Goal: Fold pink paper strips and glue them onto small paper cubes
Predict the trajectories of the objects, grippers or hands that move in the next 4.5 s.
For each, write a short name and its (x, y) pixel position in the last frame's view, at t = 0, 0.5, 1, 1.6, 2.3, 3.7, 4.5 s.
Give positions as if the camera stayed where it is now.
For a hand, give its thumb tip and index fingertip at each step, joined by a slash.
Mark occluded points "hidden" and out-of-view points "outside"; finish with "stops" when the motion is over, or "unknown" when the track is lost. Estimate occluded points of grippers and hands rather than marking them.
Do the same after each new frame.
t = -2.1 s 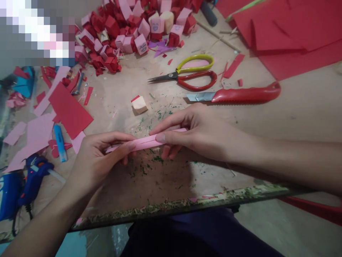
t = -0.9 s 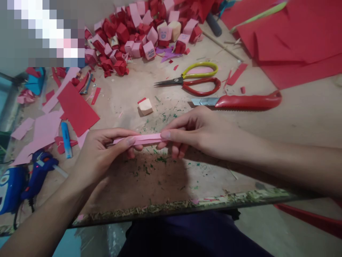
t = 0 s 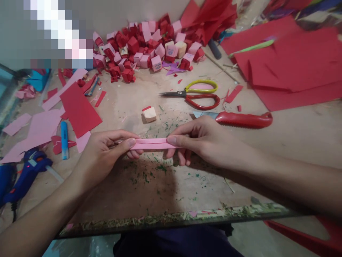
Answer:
folded pink paper strip: (152, 143) (151, 158) (153, 154) (154, 151) (154, 149) (146, 146) (146, 147)
left hand: (139, 139)/(141, 141) (148, 151)/(148, 164) (141, 149)/(144, 156) (141, 146)/(142, 154) (143, 153)/(146, 150) (144, 173)/(149, 149) (124, 160)/(133, 158)
right hand: (162, 141)/(167, 156) (156, 153)/(164, 169) (159, 149)/(166, 163) (162, 145)/(166, 158) (161, 145)/(167, 159) (159, 177)/(147, 147) (169, 161)/(168, 156)

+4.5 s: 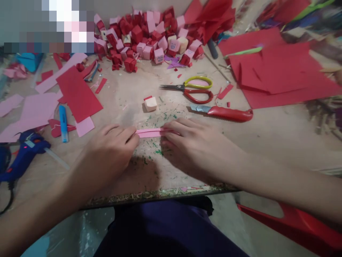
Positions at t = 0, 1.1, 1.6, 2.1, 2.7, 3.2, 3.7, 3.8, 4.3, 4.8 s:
left hand: (127, 144)/(135, 143) (138, 137)/(141, 139) (139, 131)/(142, 134) (135, 133)/(140, 135) (135, 133)/(140, 136) (135, 133)/(140, 136) (136, 133)/(141, 136) (135, 133)/(140, 136) (137, 131)/(141, 132) (159, 157)/(165, 139)
right hand: (168, 145)/(167, 142) (163, 139)/(162, 140) (161, 131)/(160, 136) (159, 134)/(153, 135) (168, 158)/(158, 131) (176, 172)/(165, 144) (161, 176)/(157, 141) (163, 174)/(158, 140) (172, 169)/(163, 138) (177, 156)/(163, 142)

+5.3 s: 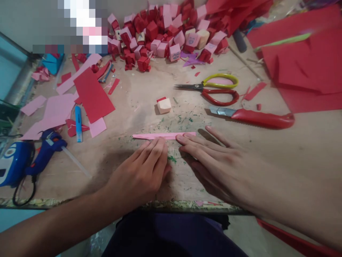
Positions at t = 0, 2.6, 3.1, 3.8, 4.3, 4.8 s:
folded pink paper strip: (164, 136) (162, 140) (161, 139) (157, 140) (155, 140) (153, 140)
right hand: (194, 161)/(179, 149) (176, 142)/(179, 149) (175, 141)/(176, 149) (169, 153)/(163, 150) (168, 153)/(163, 148) (166, 160)/(158, 148)

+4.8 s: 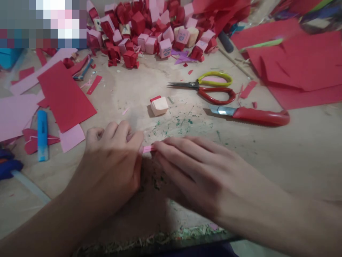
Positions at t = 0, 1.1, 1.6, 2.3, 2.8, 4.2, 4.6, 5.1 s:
folded pink paper strip: (148, 148) (136, 149) (131, 152) (127, 152) (132, 150) (145, 150) stops
right hand: (167, 174)/(155, 159) (165, 175)/(148, 166) (152, 175)/(140, 161) (143, 170)/(137, 158) (149, 171)/(138, 157) (194, 188)/(174, 172) (177, 186)/(167, 162) (177, 180)/(166, 157)

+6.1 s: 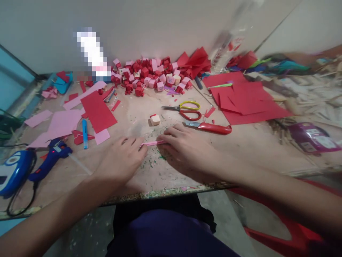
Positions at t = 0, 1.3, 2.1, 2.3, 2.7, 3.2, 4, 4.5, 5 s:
folded pink paper strip: (151, 143) (155, 135) (155, 138) (156, 138) (155, 138) (152, 139) (153, 134) (159, 134) (166, 132)
left hand: (143, 151)/(142, 150) (151, 137)/(149, 137) (153, 140)/(151, 142) (152, 139)/(149, 144) (153, 140)/(150, 142) (154, 139)/(158, 137) (149, 137)/(149, 144) (152, 135)/(148, 149) (157, 138)/(156, 136)
right hand: (164, 147)/(162, 148) (165, 135)/(164, 137) (159, 141)/(159, 141) (159, 140)/(161, 142) (160, 137)/(162, 140) (157, 139)/(156, 142) (162, 130)/(165, 134) (164, 131)/(162, 132) (161, 132)/(158, 134)

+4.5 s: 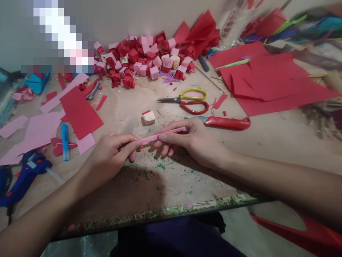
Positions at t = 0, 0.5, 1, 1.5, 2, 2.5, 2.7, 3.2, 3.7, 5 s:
folded pink paper strip: (151, 138) (160, 136) (149, 123) (156, 122) (157, 124) (158, 121) (159, 121) (161, 120) (165, 122) (163, 120)
left hand: (143, 141)/(140, 158) (149, 144)/(149, 142) (138, 135)/(134, 137) (134, 135)/(133, 135) (133, 134)/(132, 135) (132, 133)/(130, 134) (130, 132)/(130, 135) (129, 132)/(132, 137) (133, 131)/(135, 140) (133, 133)/(134, 134)
right hand: (156, 136)/(155, 137) (152, 140)/(149, 141) (140, 125)/(139, 128) (139, 130)/(137, 128) (137, 133)/(135, 128) (138, 129)/(138, 126) (139, 128)/(138, 125) (137, 132)/(137, 128) (133, 133)/(135, 139) (139, 129)/(135, 126)

